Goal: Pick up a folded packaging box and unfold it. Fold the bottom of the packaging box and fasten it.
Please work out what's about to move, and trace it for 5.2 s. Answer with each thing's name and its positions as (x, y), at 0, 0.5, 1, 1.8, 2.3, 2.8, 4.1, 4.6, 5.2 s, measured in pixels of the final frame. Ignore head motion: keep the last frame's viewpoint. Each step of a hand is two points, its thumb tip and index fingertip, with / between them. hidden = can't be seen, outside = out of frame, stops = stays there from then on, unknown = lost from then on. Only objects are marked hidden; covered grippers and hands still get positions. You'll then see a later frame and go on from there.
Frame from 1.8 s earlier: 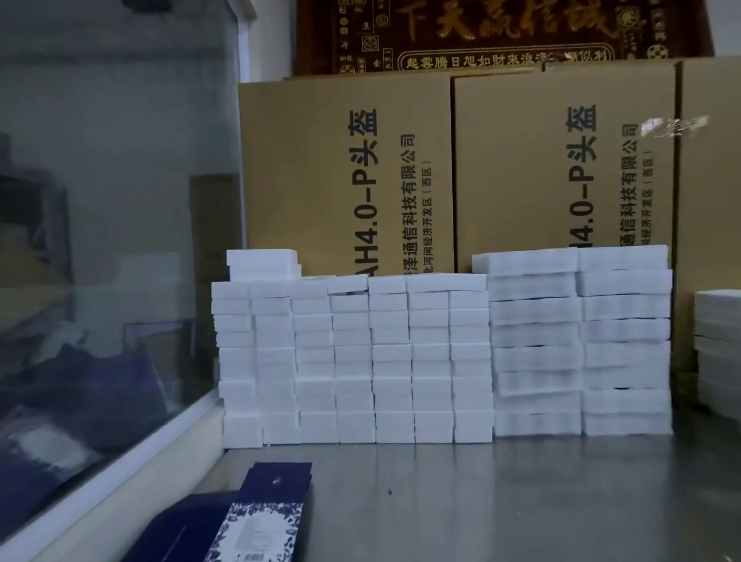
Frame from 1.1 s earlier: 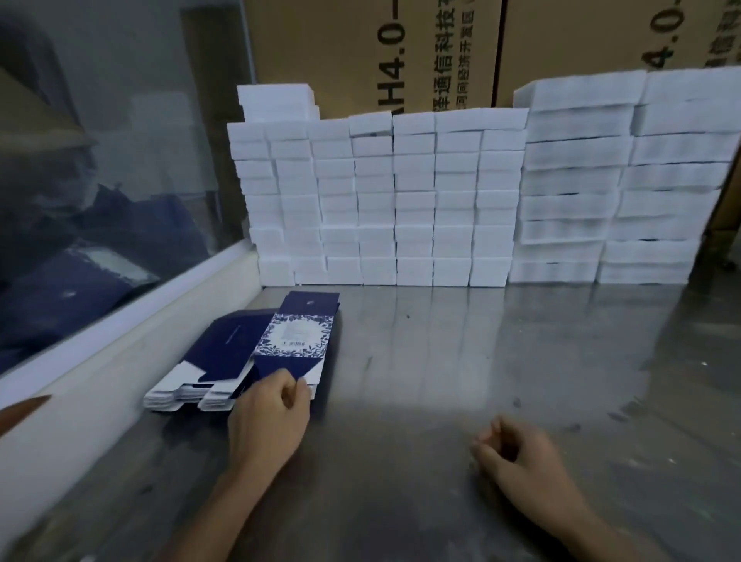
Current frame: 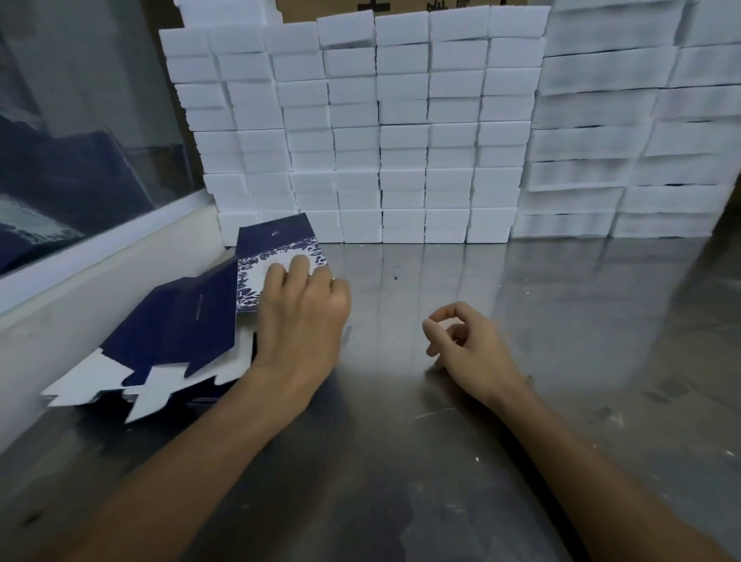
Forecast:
navy floral packaging box: (235, 308) (240, 308) (251, 302) (412, 310) (408, 304) (412, 298) (404, 286) (425, 281) (418, 254)
left hand: (294, 313)/(318, 313) (313, 294)/(271, 274) (224, 294)/(184, 287) (415, 331)/(388, 299) (387, 301)/(381, 299) (355, 282)/(371, 301) (331, 264)/(348, 272) (393, 300)/(384, 317) (384, 279)/(390, 326)
right hand: (425, 320)/(428, 323) (356, 314)/(363, 301) (331, 312)/(322, 295) (484, 324)/(485, 294) (471, 298)/(466, 290) (468, 300)/(473, 253) (450, 331)/(452, 273) (473, 296)/(483, 266) (416, 307)/(420, 342)

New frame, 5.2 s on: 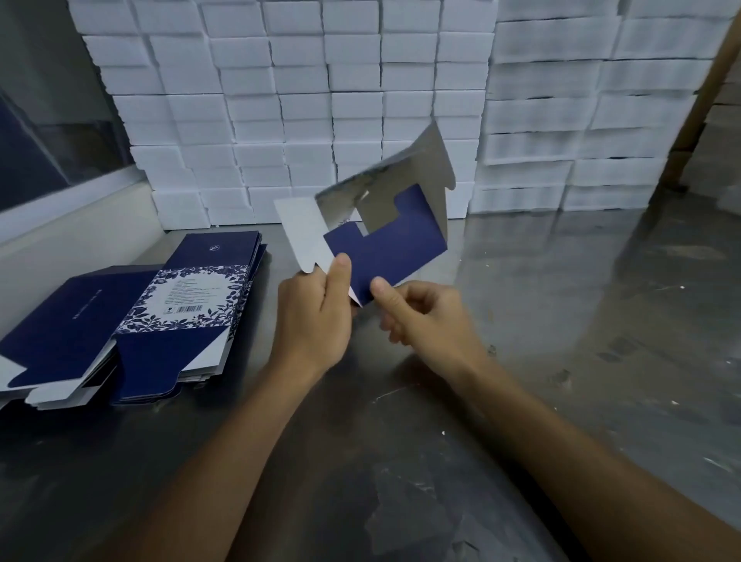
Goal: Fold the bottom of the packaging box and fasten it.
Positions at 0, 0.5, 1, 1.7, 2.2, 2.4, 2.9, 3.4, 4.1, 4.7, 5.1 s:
navy floral packaging box: (376, 226) (387, 226) (387, 234) (377, 241) (392, 263) (390, 266) (371, 270) (392, 276) (381, 269) (386, 252) (408, 248)
left hand: (339, 250)/(349, 302) (356, 266)/(366, 306) (348, 269)/(329, 305) (337, 273)/(319, 307) (348, 282)/(340, 273) (370, 260)/(352, 191) (346, 207)/(337, 230) (370, 226)/(372, 232) (338, 201)/(341, 218) (342, 189)/(347, 205) (349, 214)/(348, 184)
right hand: (375, 280)/(381, 317) (382, 281)/(373, 322) (410, 264)/(400, 302) (437, 262)/(428, 302) (458, 250)/(454, 276) (460, 250)/(450, 217) (427, 243)/(422, 212) (454, 240)/(444, 246) (435, 253)/(436, 274) (450, 256)/(444, 279) (454, 252)/(463, 227)

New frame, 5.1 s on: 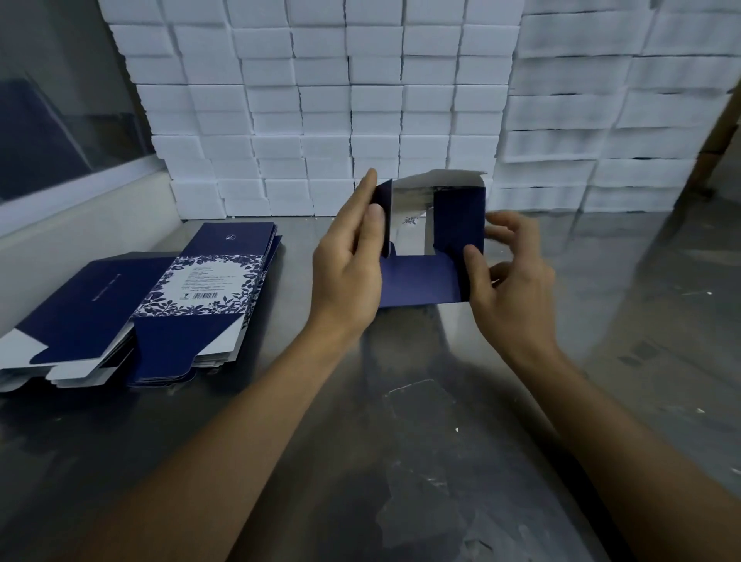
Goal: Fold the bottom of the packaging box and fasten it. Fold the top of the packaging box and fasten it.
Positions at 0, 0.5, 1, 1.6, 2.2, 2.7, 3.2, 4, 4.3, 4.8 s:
navy floral packaging box: (426, 241) (426, 244) (418, 240) (411, 264) (440, 260) (464, 247) (436, 262) (423, 272) (419, 266) (416, 264)
left hand: (368, 203)/(367, 174) (417, 234)/(375, 193) (368, 207)/(357, 244) (356, 216)/(343, 254) (393, 250)/(367, 278) (398, 261)/(376, 293) (398, 243)/(372, 197) (401, 232)/(389, 197) (407, 248)/(418, 238) (393, 241)/(404, 237)
right hand: (473, 247)/(483, 222) (475, 263)/(480, 190) (477, 265)/(468, 187) (455, 241)/(478, 190) (513, 212)/(504, 222) (545, 204)/(530, 220) (505, 212)/(495, 224) (455, 236)/(445, 216) (420, 248)/(425, 234) (435, 247)/(433, 232)

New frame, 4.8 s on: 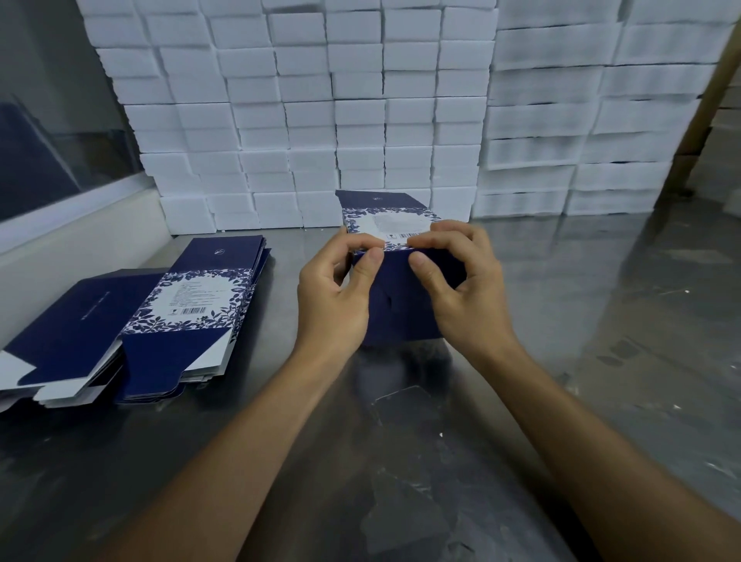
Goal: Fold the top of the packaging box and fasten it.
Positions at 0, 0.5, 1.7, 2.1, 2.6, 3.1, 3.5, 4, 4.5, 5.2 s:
navy floral packaging box: (397, 273) (410, 274) (396, 266) (394, 247) (372, 228) (403, 246) (377, 251) (382, 258) (389, 259) (396, 261)
left hand: (374, 252)/(383, 248) (380, 252)/(362, 226) (380, 274)/(340, 223) (336, 238)/(352, 232) (372, 260)/(348, 258) (368, 274)/(348, 263) (391, 317)/(304, 218) (384, 320)/(310, 233) (383, 325)/(316, 232) (387, 329)/(323, 233)
right hand: (415, 257)/(412, 242) (446, 242)/(449, 234) (411, 266)/(445, 236) (452, 246)/(458, 248) (434, 263)/(433, 248) (426, 261)/(419, 249) (414, 259)/(428, 236) (404, 286)/(393, 307) (424, 267)/(431, 313) (458, 266)/(466, 299)

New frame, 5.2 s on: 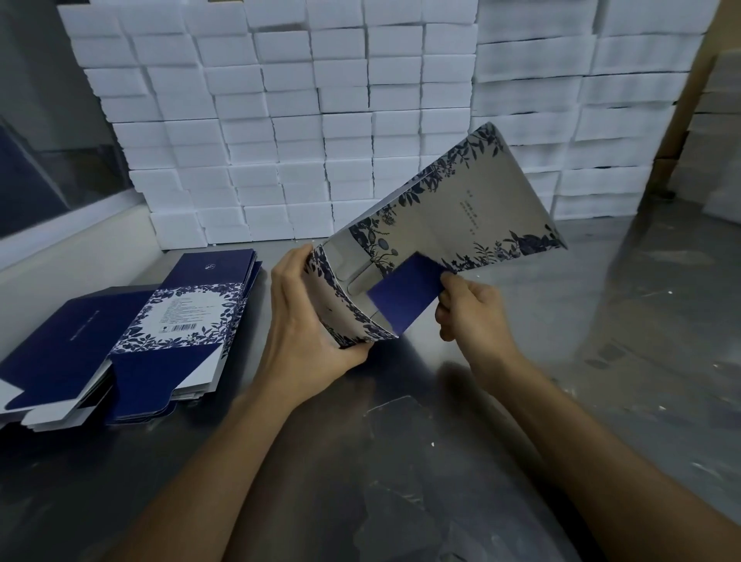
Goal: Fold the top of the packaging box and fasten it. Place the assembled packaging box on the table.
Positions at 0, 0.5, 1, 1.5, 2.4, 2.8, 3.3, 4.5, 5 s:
navy floral packaging box: (384, 272) (370, 254) (393, 265) (391, 261) (391, 265) (396, 264) (389, 264) (381, 280) (407, 308)
left hand: (378, 340)/(312, 247) (398, 324)/(310, 247) (316, 243)/(354, 278) (325, 250)/(373, 267) (362, 284)/(341, 290) (362, 271)/(360, 307) (337, 258)/(335, 312) (259, 233)/(294, 254) (357, 250)/(380, 265)
right hand: (445, 276)/(454, 308) (418, 258)/(405, 259) (440, 246)/(427, 241) (436, 247)/(423, 233) (448, 242)/(430, 235) (449, 245)/(428, 240) (440, 246)/(424, 232) (453, 236)/(414, 250) (477, 230)/(421, 274)

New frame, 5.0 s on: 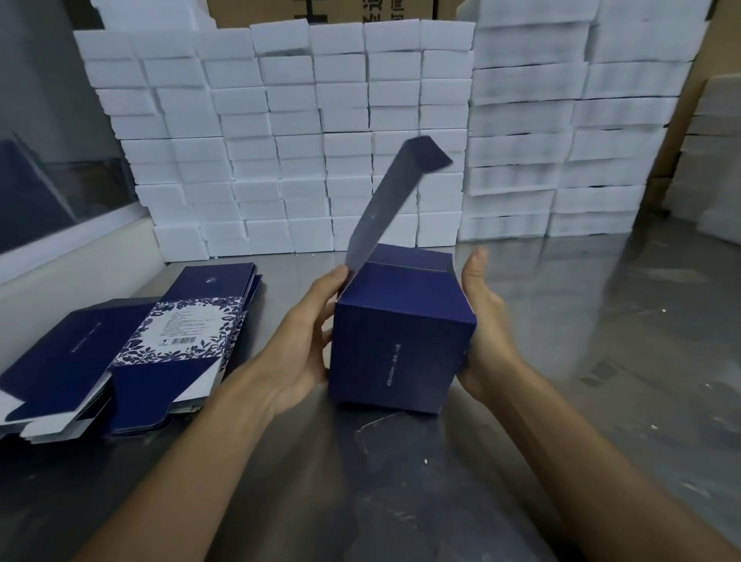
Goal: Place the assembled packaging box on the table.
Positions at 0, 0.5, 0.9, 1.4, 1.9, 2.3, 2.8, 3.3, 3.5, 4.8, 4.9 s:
navy floral packaging box: (402, 324) (362, 291) (375, 269) (379, 260) (387, 260) (394, 264) (388, 265) (366, 288) (372, 300) (389, 289) (394, 286)
left hand: (353, 268)/(376, 282) (328, 277)/(306, 270) (359, 275)/(320, 283) (360, 276)/(361, 290) (375, 277)/(374, 293) (385, 291)/(366, 297) (372, 300)/(357, 299) (304, 270)/(332, 275) (309, 261)/(333, 280) (345, 253)/(342, 247) (345, 251)/(332, 231)
right hand: (471, 249)/(417, 291) (465, 237)/(410, 236) (383, 288)/(401, 252) (372, 295)/(411, 259) (374, 294)/(424, 257) (402, 273)/(425, 268) (442, 264)/(424, 274) (440, 264)/(413, 266) (424, 290)/(394, 303) (399, 279)/(429, 244) (405, 271)/(450, 231)

